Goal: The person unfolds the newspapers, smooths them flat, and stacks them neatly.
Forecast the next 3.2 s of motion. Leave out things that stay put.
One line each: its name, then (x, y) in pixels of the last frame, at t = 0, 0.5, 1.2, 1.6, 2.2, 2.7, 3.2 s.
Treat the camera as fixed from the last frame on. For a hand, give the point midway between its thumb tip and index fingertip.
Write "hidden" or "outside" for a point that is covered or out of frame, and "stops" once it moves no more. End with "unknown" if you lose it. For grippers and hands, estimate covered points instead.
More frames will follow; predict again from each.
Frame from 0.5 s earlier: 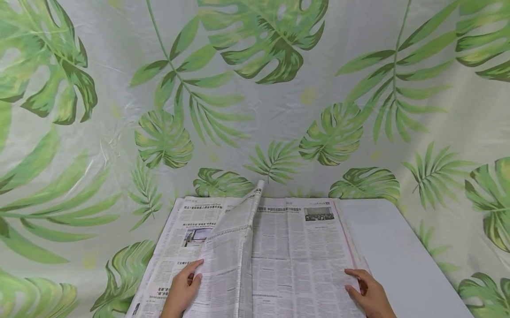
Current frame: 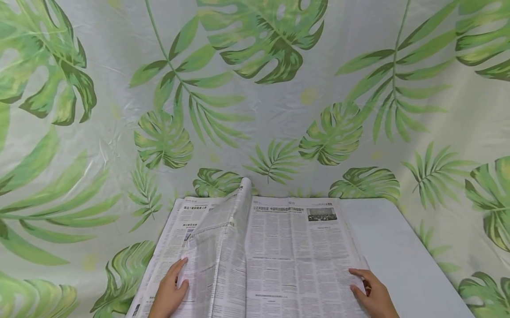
left hand: (192, 267) (184, 272) (168, 280) (157, 280) (151, 286) (151, 285) (146, 282)
right hand: (350, 275) (356, 276) (360, 278) (364, 279) stops

